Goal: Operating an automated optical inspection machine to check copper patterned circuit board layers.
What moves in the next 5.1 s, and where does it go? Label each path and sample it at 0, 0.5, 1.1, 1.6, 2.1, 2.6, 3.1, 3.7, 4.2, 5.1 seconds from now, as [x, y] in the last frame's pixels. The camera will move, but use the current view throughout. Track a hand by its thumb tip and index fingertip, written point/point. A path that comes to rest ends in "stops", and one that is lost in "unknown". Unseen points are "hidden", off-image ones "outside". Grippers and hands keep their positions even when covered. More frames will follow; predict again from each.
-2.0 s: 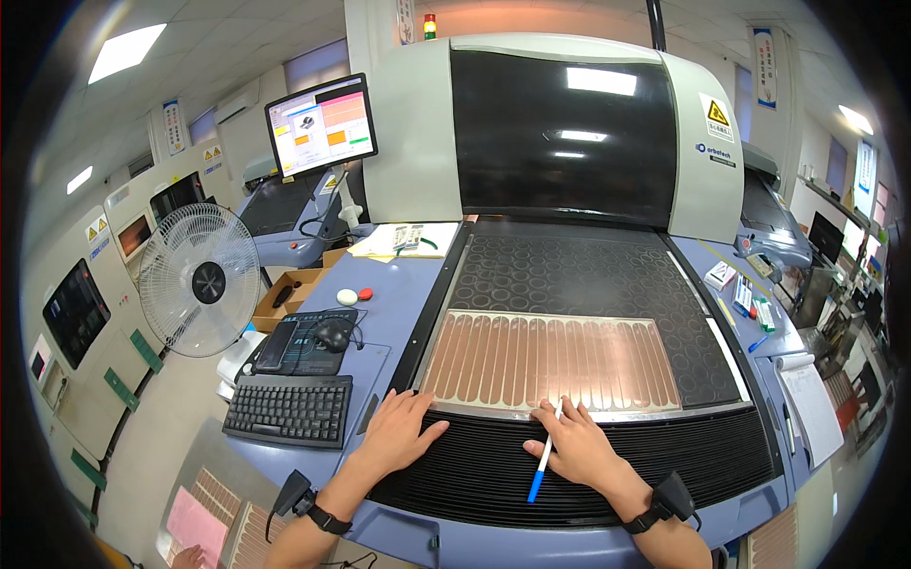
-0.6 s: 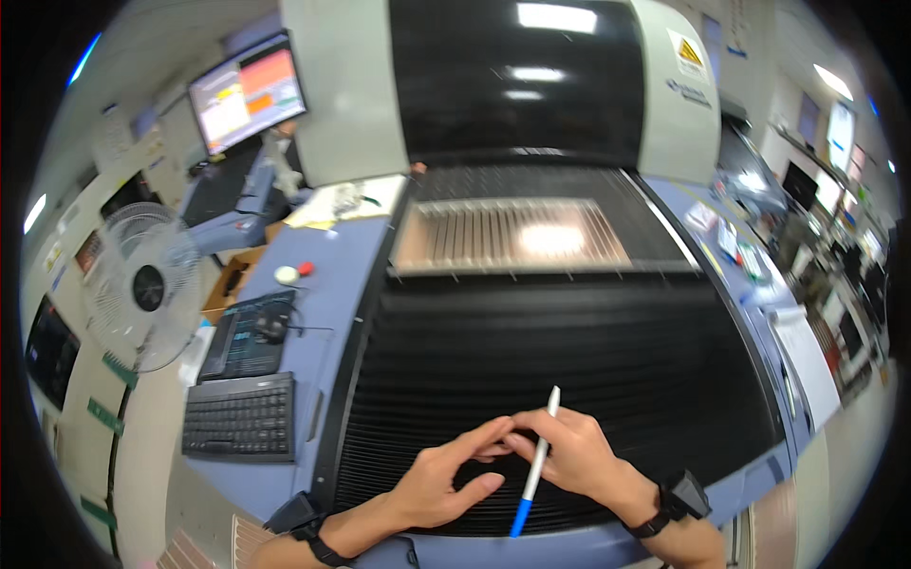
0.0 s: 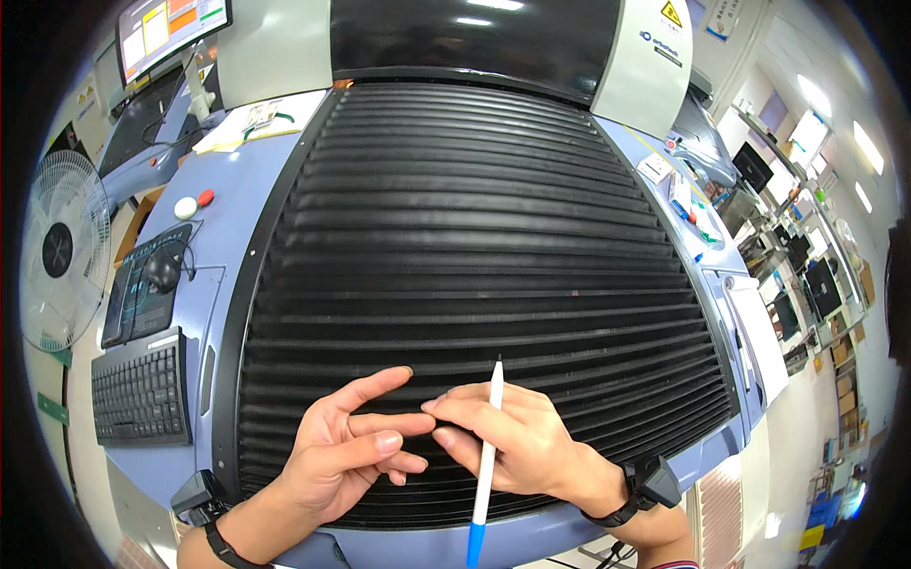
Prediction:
white pen with blue cap: [487, 462] [505, 470] [500, 472] [516, 473] [519, 379] [524, 433] [498, 429] [481, 428] [443, 431] [447, 432]
left hand: [382, 433]/[392, 371] [401, 461]/[420, 405] [420, 478]/[432, 417] [451, 461]/[462, 403] [471, 420]/[488, 377] [456, 425]/[469, 388] [432, 438]/[440, 399] [410, 426]/[411, 385] [378, 419]/[377, 376] [380, 423]/[382, 381]
right hand: [439, 433]/[434, 405] [441, 455]/[439, 436] [438, 471]/[425, 444] [454, 459]/[444, 437] [482, 424]/[484, 384] [473, 421]/[467, 405] [452, 413]/[451, 401] [446, 421]/[439, 406] [413, 413]/[412, 397] [415, 419]/[414, 403]

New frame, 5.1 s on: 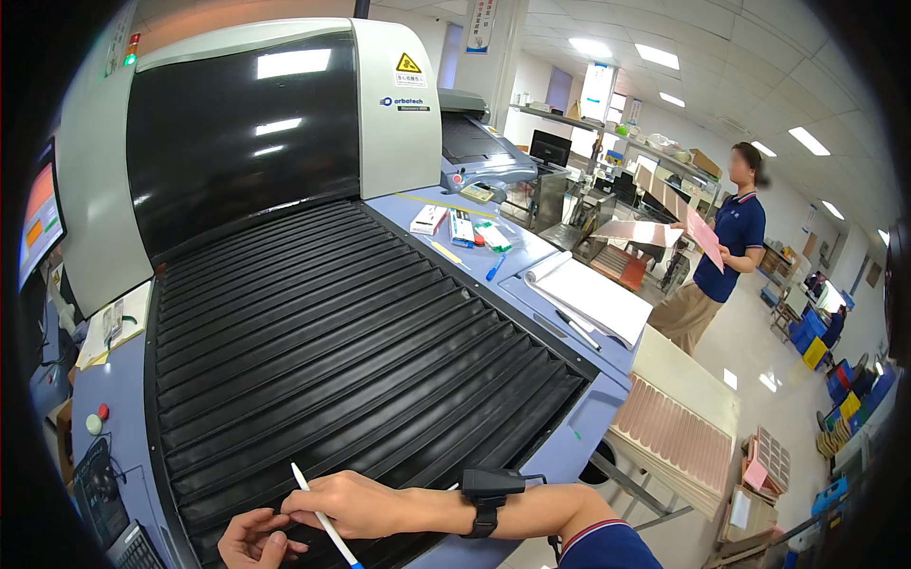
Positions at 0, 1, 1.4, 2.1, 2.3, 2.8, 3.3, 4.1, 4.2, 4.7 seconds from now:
white pen with blue cap: [326, 522] [367, 445] [365, 435] [420, 285] [403, 329] [373, 417] [370, 446] [359, 477] stops
copper patterned circuit sheet: hidden [231, 356] [262, 408] [324, 189] [336, 270] [266, 372] [264, 401] [270, 402] [271, 400] [263, 398]
left hand: [279, 533]/[267, 505] [217, 507]/[172, 471] [225, 493]/[192, 475] [212, 484]/[179, 457] [230, 490]/[196, 459] [243, 494]/[209, 465] [241, 509]/[206, 484] unknown
right hand: [298, 521]/[292, 511] [329, 422]/[326, 409] [342, 441]/[337, 406] [388, 270]/[381, 278] [380, 307]/[354, 311] [348, 410]/[349, 386] [345, 439]/[350, 417] [342, 471]/[348, 442] [340, 471]/[346, 440] [336, 468]/[332, 436]

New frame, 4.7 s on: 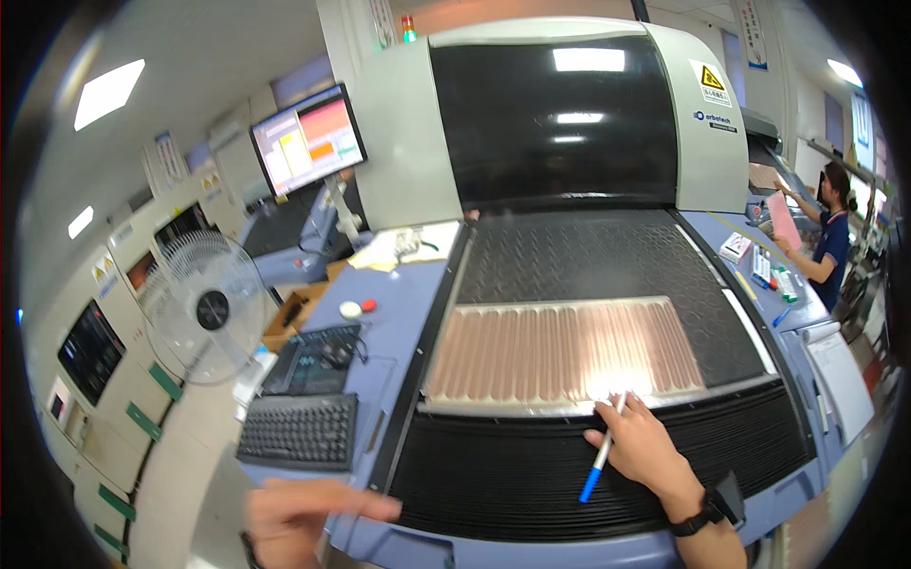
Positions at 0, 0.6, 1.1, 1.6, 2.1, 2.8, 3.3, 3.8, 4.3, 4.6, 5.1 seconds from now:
left hand: [261, 529]/[316, 500] [173, 561]/outside [226, 566]/outside [240, 515]/[316, 527] [283, 534]/[360, 537] [330, 535]/[395, 526] [321, 507]/[374, 494] [315, 514]/[364, 497] [320, 531]/[368, 507] outside outside
right hand: [589, 435]/[601, 408] [583, 432]/[590, 410] [582, 435]/[588, 411] [583, 436]/[588, 413] [586, 439]/[591, 415] [580, 441]/[586, 419] [577, 440]/[582, 417] [577, 439]/[582, 416] [579, 438]/[585, 417] [579, 442]/[584, 420] [585, 431]/[589, 412]

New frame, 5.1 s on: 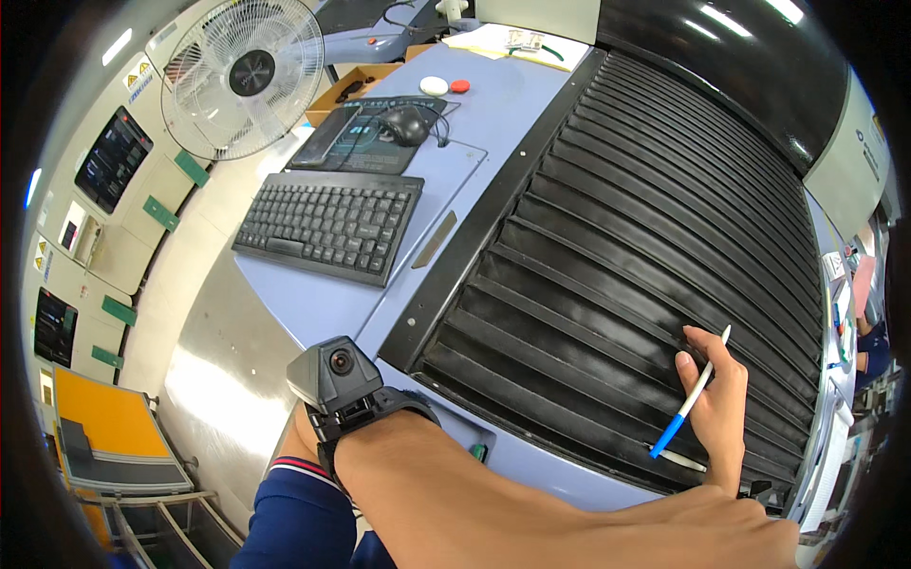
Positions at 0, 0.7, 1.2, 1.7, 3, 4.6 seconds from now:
white pen with blue cap: [693, 394] [692, 396] [709, 376] [711, 383] [709, 378] [661, 532]
copper patterned circuit sheet: hidden hidden hidden [721, 121] [673, 237] [399, 365]
left hand: outside outside/[585, 556] [608, 565]/[604, 544] [572, 279]/[558, 268] [560, 301]/[526, 219] [281, 440]/[271, 409]
right hand: [680, 357]/[690, 336] [682, 355]/[691, 331] [693, 344]/[703, 319] [713, 350]/[724, 332] [696, 350]/[719, 333] [604, 502]/[610, 500]

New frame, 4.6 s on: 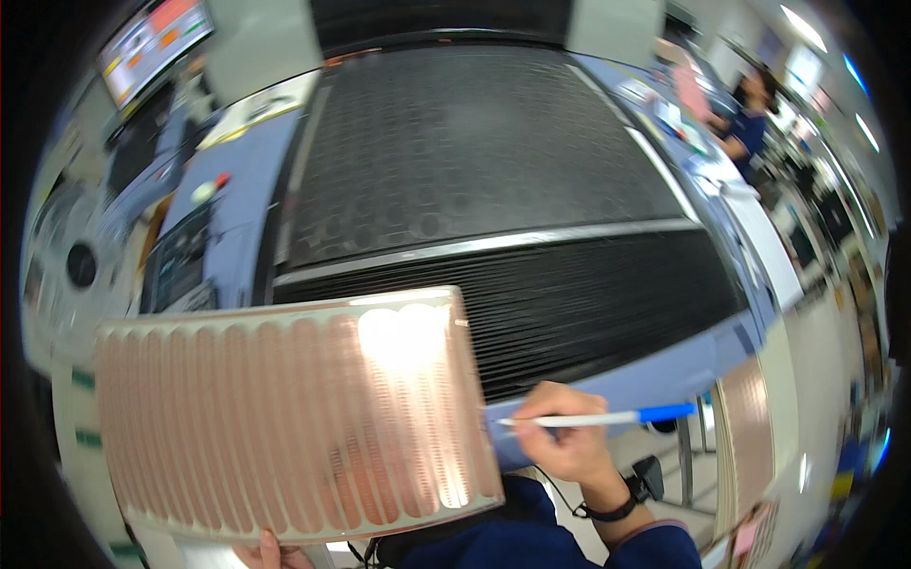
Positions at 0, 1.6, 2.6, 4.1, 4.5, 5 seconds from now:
white pen with blue cap: [601, 418] [806, 465] [673, 419] [595, 70] [499, 230] [483, 300]
copper patterned circuit sheet: [296, 420] hidden hidden [265, 540] stops
copper patterned circuit sheet: [749, 427] [844, 413] [804, 120] [381, 76] [433, 137] [429, 167]
left hand: [250, 531]/[232, 512] [237, 441]/[250, 422] [256, 460]/[258, 432] [278, 454]/[282, 437] [279, 455]/[283, 438] [261, 445]/[266, 431]
right hand: [515, 427]/[520, 422] [817, 466]/[819, 463] [687, 318]/[669, 313] [538, 25]/[533, 16] [474, 207]/[480, 177] [451, 288]/[462, 245]

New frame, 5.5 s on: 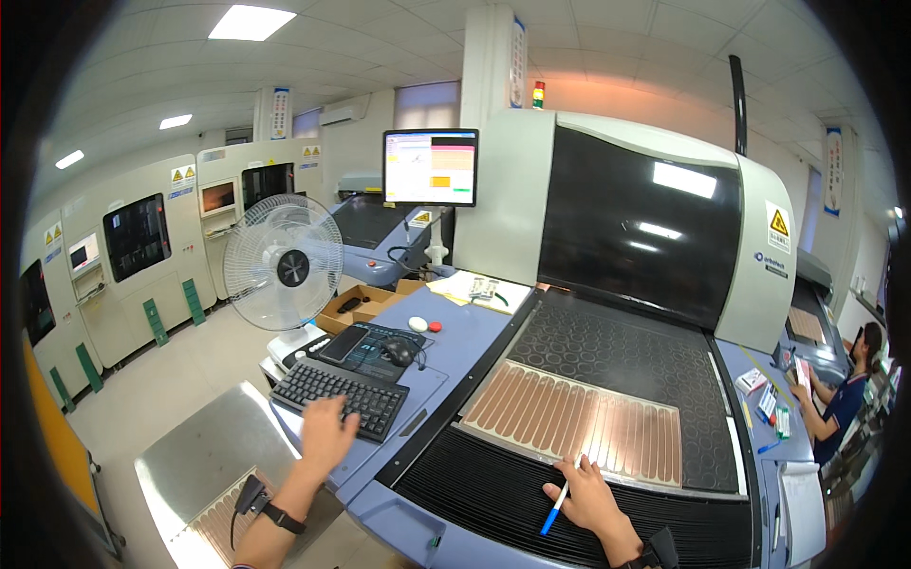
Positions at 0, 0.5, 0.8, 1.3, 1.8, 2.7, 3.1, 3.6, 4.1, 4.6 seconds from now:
white pen with blue cap: [561, 496] [594, 482] [618, 478] [628, 468] [630, 491] [618, 482] stops
copper patterned circuit sheet: [576, 422] [521, 355] [521, 355] hidden hidden hidden hidden hidden hidden hidden
left hand: [361, 421]/[349, 402] [538, 446]/[542, 431] [548, 461]/[547, 454] [550, 472]/[546, 468] [522, 511]/[531, 493] outside outside outside outside outside
right hand: [545, 487]/[560, 466] [580, 462]/[585, 450] [599, 457]/[598, 453] [609, 459]/[611, 454] [615, 455]/[618, 446] [599, 446]/[599, 440] stops

